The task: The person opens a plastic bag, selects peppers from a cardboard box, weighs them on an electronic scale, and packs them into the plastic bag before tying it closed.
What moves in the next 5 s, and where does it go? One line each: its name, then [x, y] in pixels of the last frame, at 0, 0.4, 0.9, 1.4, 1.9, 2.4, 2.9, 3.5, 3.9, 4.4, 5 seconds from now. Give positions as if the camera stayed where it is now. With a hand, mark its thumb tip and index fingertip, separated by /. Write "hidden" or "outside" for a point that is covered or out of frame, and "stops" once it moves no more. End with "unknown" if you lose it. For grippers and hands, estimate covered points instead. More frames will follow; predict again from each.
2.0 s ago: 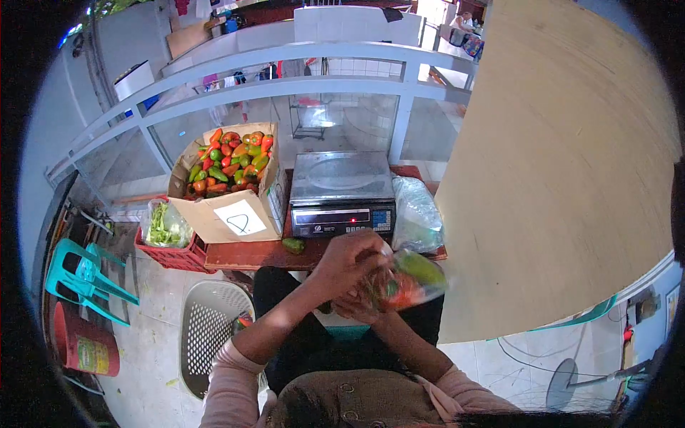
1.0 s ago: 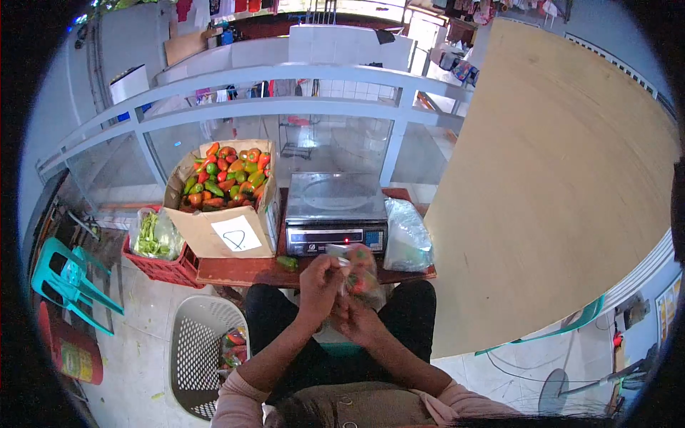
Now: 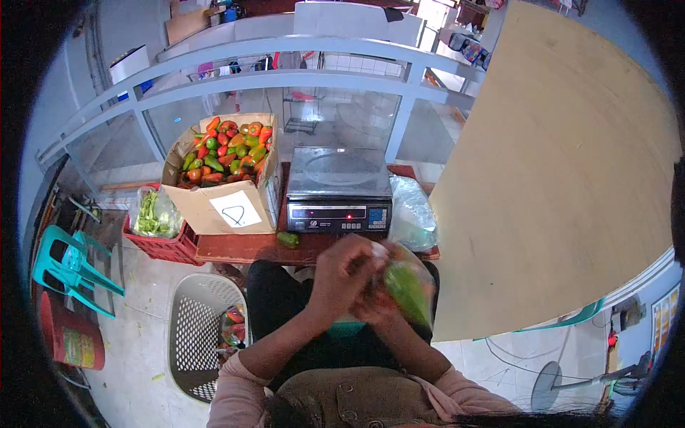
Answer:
small clear plastic bag of peppers: [405, 287] [375, 265] [400, 313] [344, 287] [352, 272] [346, 250] [334, 241] [332, 242] [332, 243] [332, 245] [337, 255]
left hand: [379, 260]/[373, 255] [358, 269]/[352, 266] [391, 281]/[392, 277] [342, 272]/[335, 273] [347, 263]/[343, 259] [342, 243]/[340, 238] [337, 243]/[337, 234] [333, 248]/[335, 237] [334, 252]/[335, 239] [329, 258]/[331, 245] [337, 244]/[334, 237]
right hand: [379, 272]/[365, 275] [374, 267]/[375, 273] [395, 269]/[385, 267] [344, 282]/[347, 286] [355, 251]/[358, 257] [345, 233]/[353, 241] [345, 226]/[348, 234] [338, 239]/[343, 236] stops

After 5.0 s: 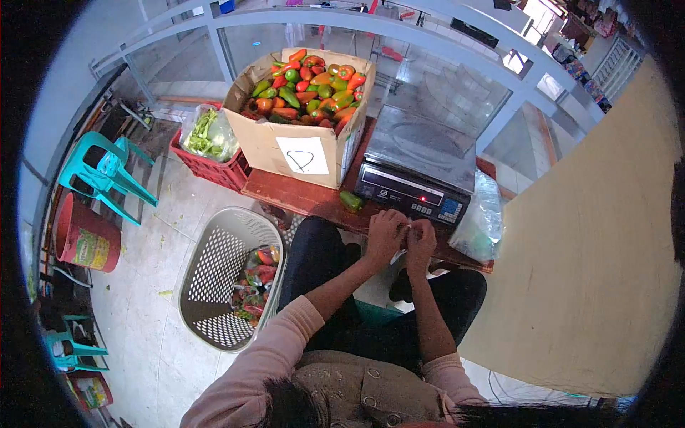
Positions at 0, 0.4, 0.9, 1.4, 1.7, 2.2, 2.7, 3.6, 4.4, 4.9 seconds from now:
small clear plastic bag of peppers: [401, 240] [403, 240] [408, 236] [408, 237] [408, 239] [407, 241] [412, 249] [402, 268] [393, 326] [373, 309]
left hand: [406, 228]/[406, 220] [405, 227]/[404, 219] [404, 227]/[404, 217] [406, 230]/[405, 222] [406, 227]/[403, 223] [408, 224]/[406, 220] [413, 243]/[418, 229] [409, 256]/[410, 249] [407, 321]/[403, 307] [378, 294]/[375, 291]
right hand: [411, 228]/[415, 226] [412, 225]/[414, 224] [412, 223]/[410, 224] [413, 221]/[413, 223] [413, 226]/[413, 225] [413, 228]/[417, 225] [419, 233]/[422, 236] [425, 246]/[425, 247] [427, 320]/[415, 325] [411, 293]/[400, 297]

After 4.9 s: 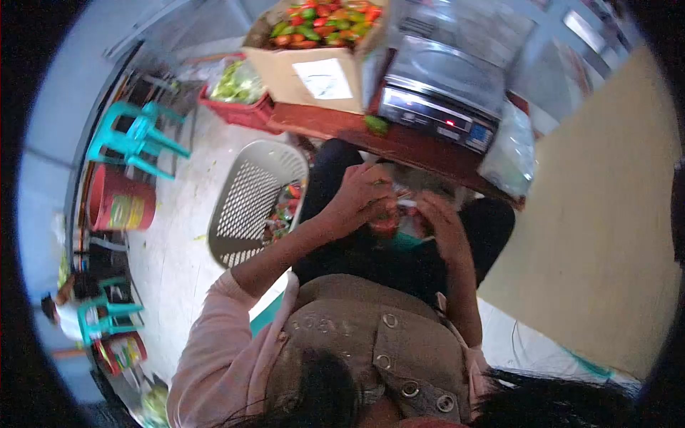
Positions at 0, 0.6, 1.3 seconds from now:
small clear plastic bag of peppers: [385, 217] [261, 210] [285, 206]
left hand: [390, 201]/[389, 198] [249, 192]/[251, 193] [274, 195]/[275, 194]
right hand: [425, 200]/[415, 206] [488, 230]/[499, 220] [496, 225]/[505, 215]

